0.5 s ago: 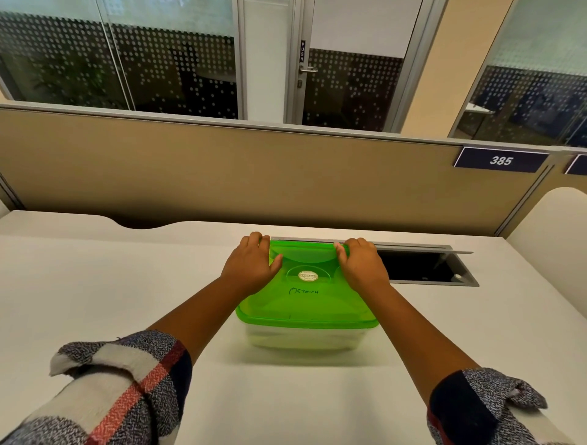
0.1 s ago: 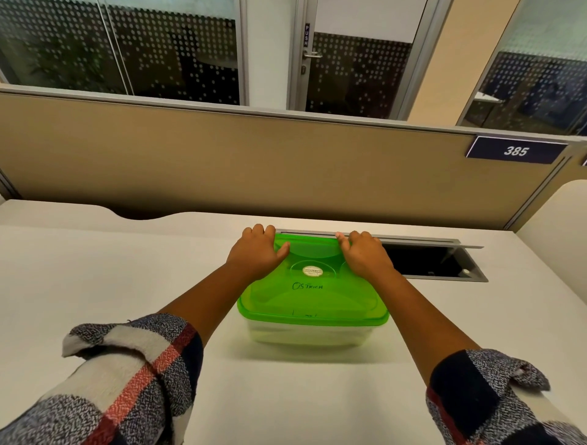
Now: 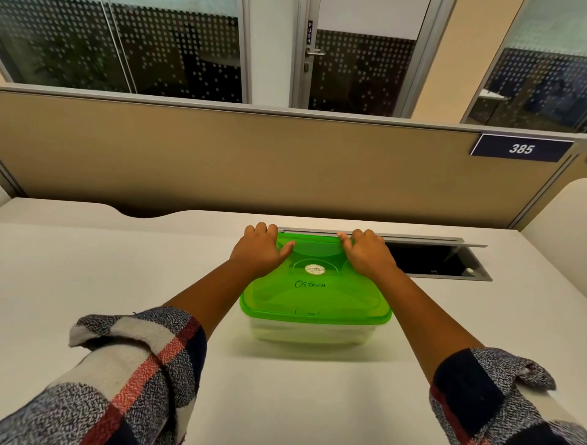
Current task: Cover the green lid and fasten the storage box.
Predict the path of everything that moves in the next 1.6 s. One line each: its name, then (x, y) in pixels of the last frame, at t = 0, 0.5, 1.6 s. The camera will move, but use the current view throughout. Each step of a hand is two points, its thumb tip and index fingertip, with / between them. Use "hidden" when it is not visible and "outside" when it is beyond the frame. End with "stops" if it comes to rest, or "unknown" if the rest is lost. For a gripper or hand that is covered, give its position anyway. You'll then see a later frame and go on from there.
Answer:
left hand: (290, 242)/(270, 235) (293, 239)/(268, 233) (266, 220)/(251, 221)
right hand: (341, 234)/(355, 237) (338, 234)/(355, 237) (355, 231)/(361, 236)

